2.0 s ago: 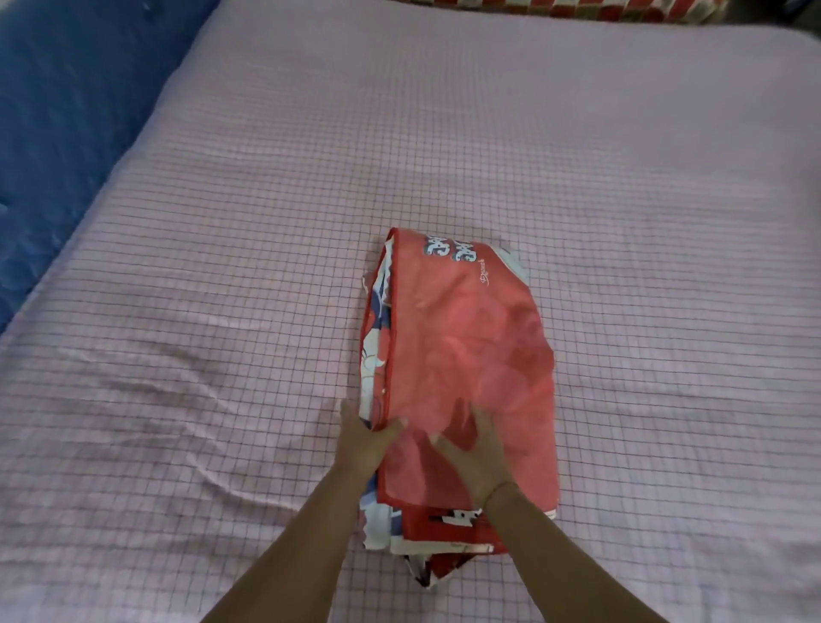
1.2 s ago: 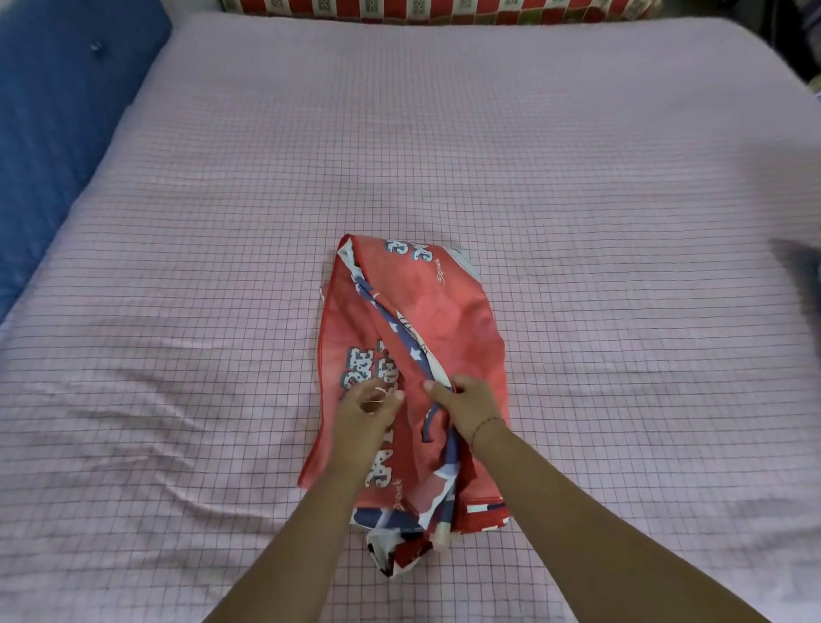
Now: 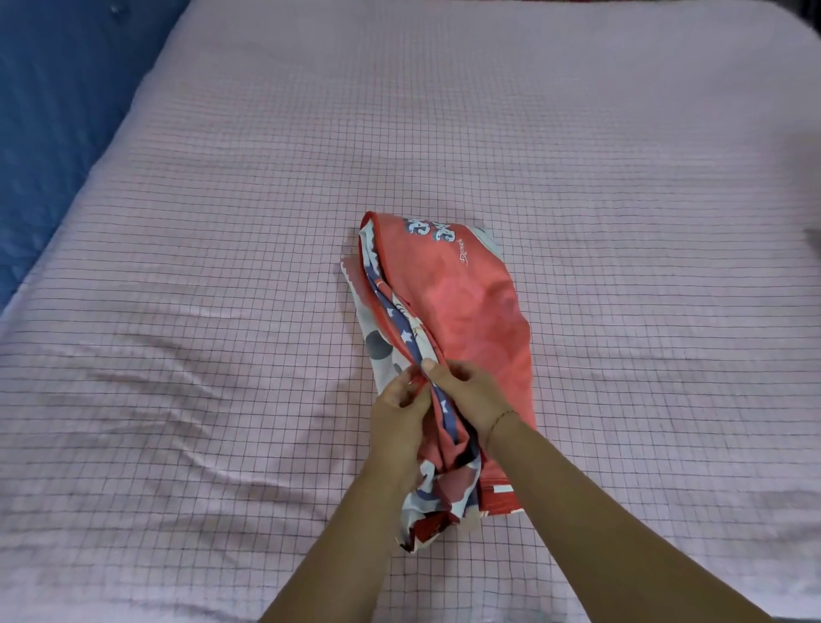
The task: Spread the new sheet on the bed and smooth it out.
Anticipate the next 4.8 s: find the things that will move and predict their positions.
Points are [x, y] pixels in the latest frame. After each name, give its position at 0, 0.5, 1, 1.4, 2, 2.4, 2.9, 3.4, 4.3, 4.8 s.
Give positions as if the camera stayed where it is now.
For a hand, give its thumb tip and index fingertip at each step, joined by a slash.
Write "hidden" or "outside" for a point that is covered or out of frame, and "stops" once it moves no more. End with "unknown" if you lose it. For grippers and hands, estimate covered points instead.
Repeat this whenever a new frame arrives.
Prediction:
red, white and blue Mickey Mouse bed sheet: [443, 364] [441, 371] [465, 372] [561, 358] [557, 372] [526, 374] [525, 373] [545, 368] [605, 318] [634, 309]
left hand: [432, 383]/[434, 366] [388, 370]/[403, 376] [424, 357]/[391, 353] [602, 344]/[538, 317] [635, 389]/[568, 376] [428, 443]/[375, 431] [412, 442]/[404, 443] [466, 296]/[462, 300] [517, 250]/[509, 138] [553, 176]/[548, 159]
right hand: [419, 360]/[421, 368] [435, 399]/[435, 402] [551, 379]/[548, 378] [709, 381]/[710, 382] [721, 451]/[718, 453] [617, 461]/[640, 469] [579, 442]/[590, 462] [617, 432]/[608, 451] [694, 184]/[698, 181] [707, 208]/[710, 203]

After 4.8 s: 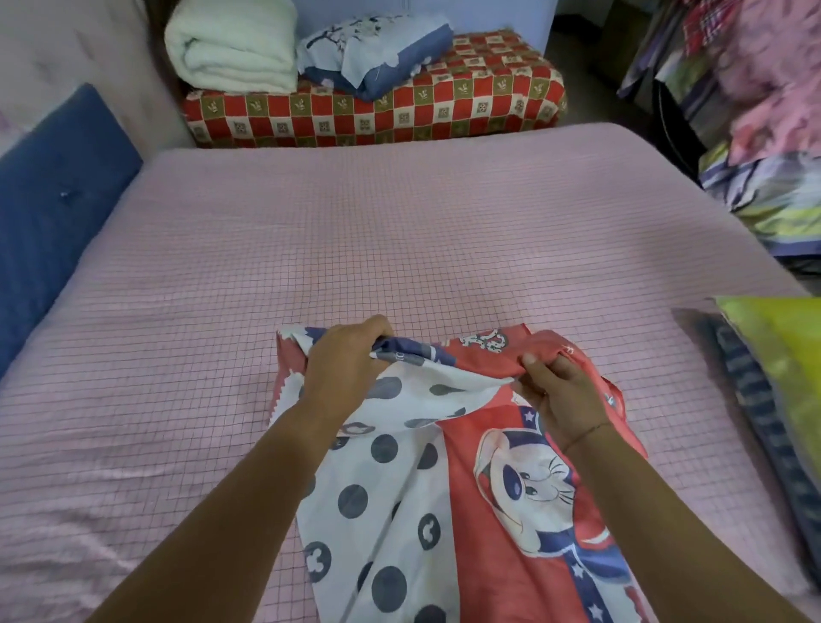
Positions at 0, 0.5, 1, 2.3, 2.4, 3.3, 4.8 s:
red, white and blue Mickey Mouse bed sheet: [455, 469] [448, 465] [426, 405] [386, 302] [386, 302] [409, 407] [450, 475]
left hand: [393, 349]/[385, 338] [411, 348]/[400, 355] [351, 270]/[341, 282] [332, 240]/[325, 238] [353, 279]/[346, 276] [535, 563]/[509, 525] [353, 510]/[363, 541]
right hand: [521, 357]/[520, 355] [482, 375]/[512, 323] [529, 305]/[552, 316] [452, 237]/[459, 237] [462, 281]/[469, 282] [588, 572]/[605, 565] [522, 511]/[516, 520]

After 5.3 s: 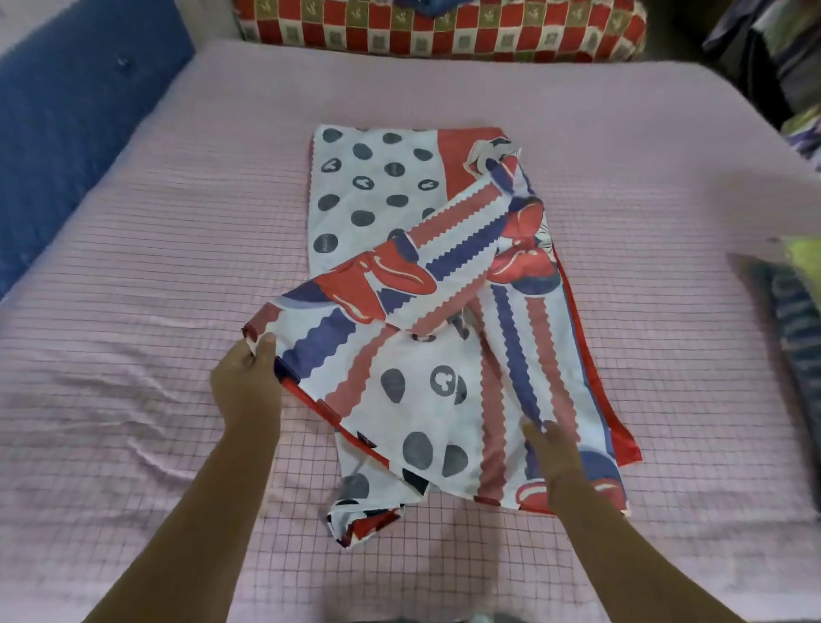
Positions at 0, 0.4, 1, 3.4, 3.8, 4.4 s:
red, white and blue Mickey Mouse bed sheet: [436, 321] [445, 325] [476, 323] [293, 347] [305, 344] [281, 359]
left hand: [265, 331]/[272, 362] [333, 346]/[335, 373] [422, 355]/[422, 381] outside outside [228, 521]/[237, 555]
right hand: [521, 418]/[528, 423] [600, 478]/[632, 500] [606, 455]/[599, 459] [409, 457]/[384, 424] [351, 398]/[354, 411] [456, 458]/[458, 480]

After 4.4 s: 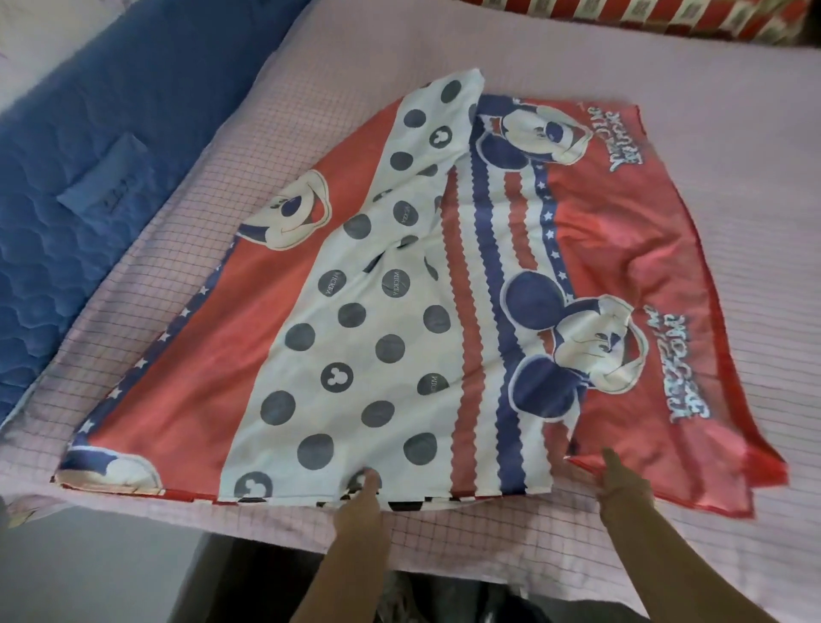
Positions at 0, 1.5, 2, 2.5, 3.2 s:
red, white and blue Mickey Mouse bed sheet: [443, 321] hidden hidden [595, 394] [519, 377]

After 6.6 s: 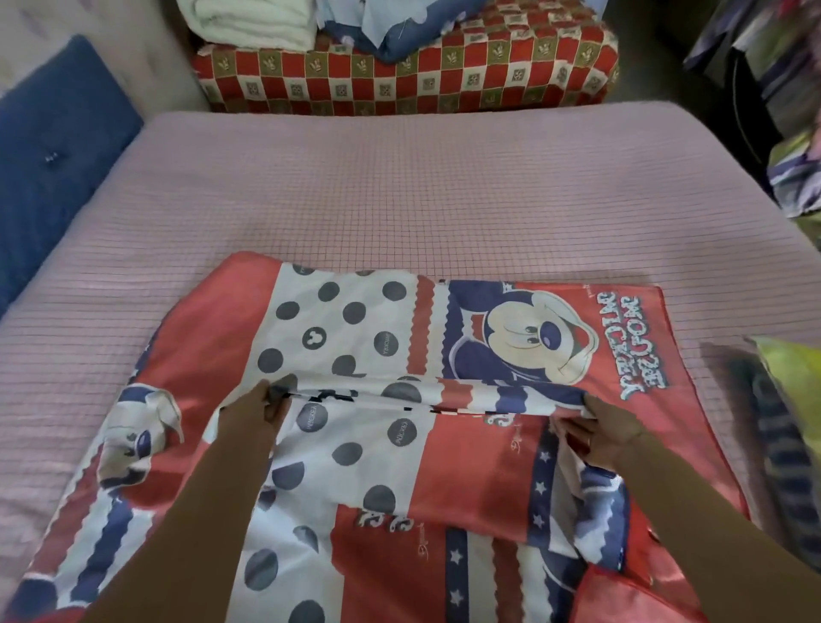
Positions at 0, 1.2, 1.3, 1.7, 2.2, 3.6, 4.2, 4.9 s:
red, white and blue Mickey Mouse bed sheet: [404, 450] [422, 216] [426, 229] [419, 306] [419, 306] [409, 422] [438, 435] [462, 448]
left hand: [267, 385]/[270, 386] [321, 83]/[327, 84] [337, 94]/[344, 105] [362, 164]/[371, 174] [349, 265]/[357, 268] outside outside outside
right hand: [580, 393]/[570, 399] [536, 40]/[527, 43] [523, 63]/[505, 83] [512, 151]/[498, 174] [512, 282]/[490, 296] outside outside outside

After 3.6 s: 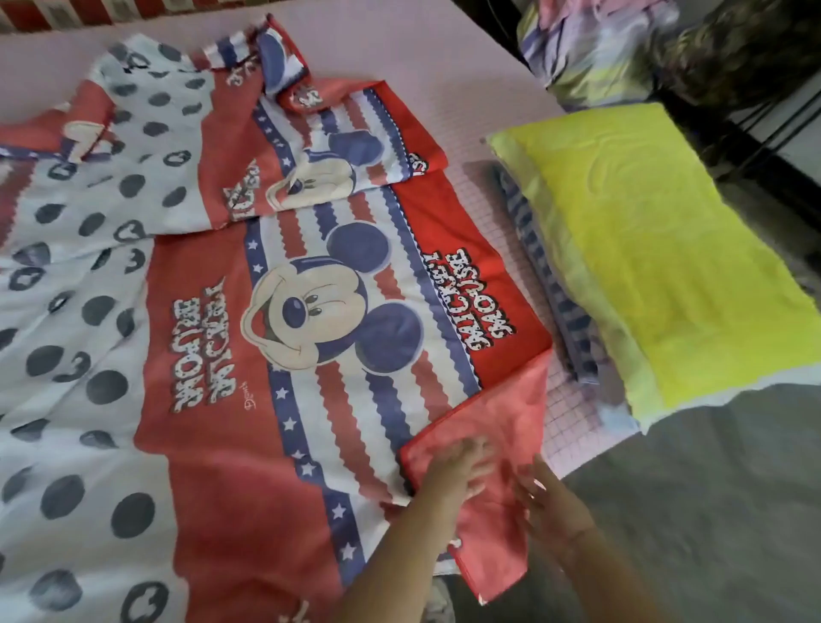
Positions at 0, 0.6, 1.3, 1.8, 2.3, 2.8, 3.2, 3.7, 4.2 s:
red, white and blue Mickey Mouse bed sheet: [218, 308] [249, 308] [285, 317] [278, 320] [299, 340] [300, 340] [227, 354] [190, 377] [21, 439]
left hand: [478, 437]/[488, 439] [522, 467]/[520, 469] [545, 491]/[529, 476] [498, 475]/[480, 468] [525, 467]/[478, 463] [480, 467]/[474, 470] [419, 463]/[412, 482] [12, 570]/[12, 584] outside
right hand: [525, 456]/[511, 459] [531, 434]/[521, 440] [623, 482]/[611, 481] [563, 467]/[561, 468] [574, 494]/[561, 491] [542, 462]/[522, 464] [377, 403]/[372, 416] [109, 374]/[111, 390] outside

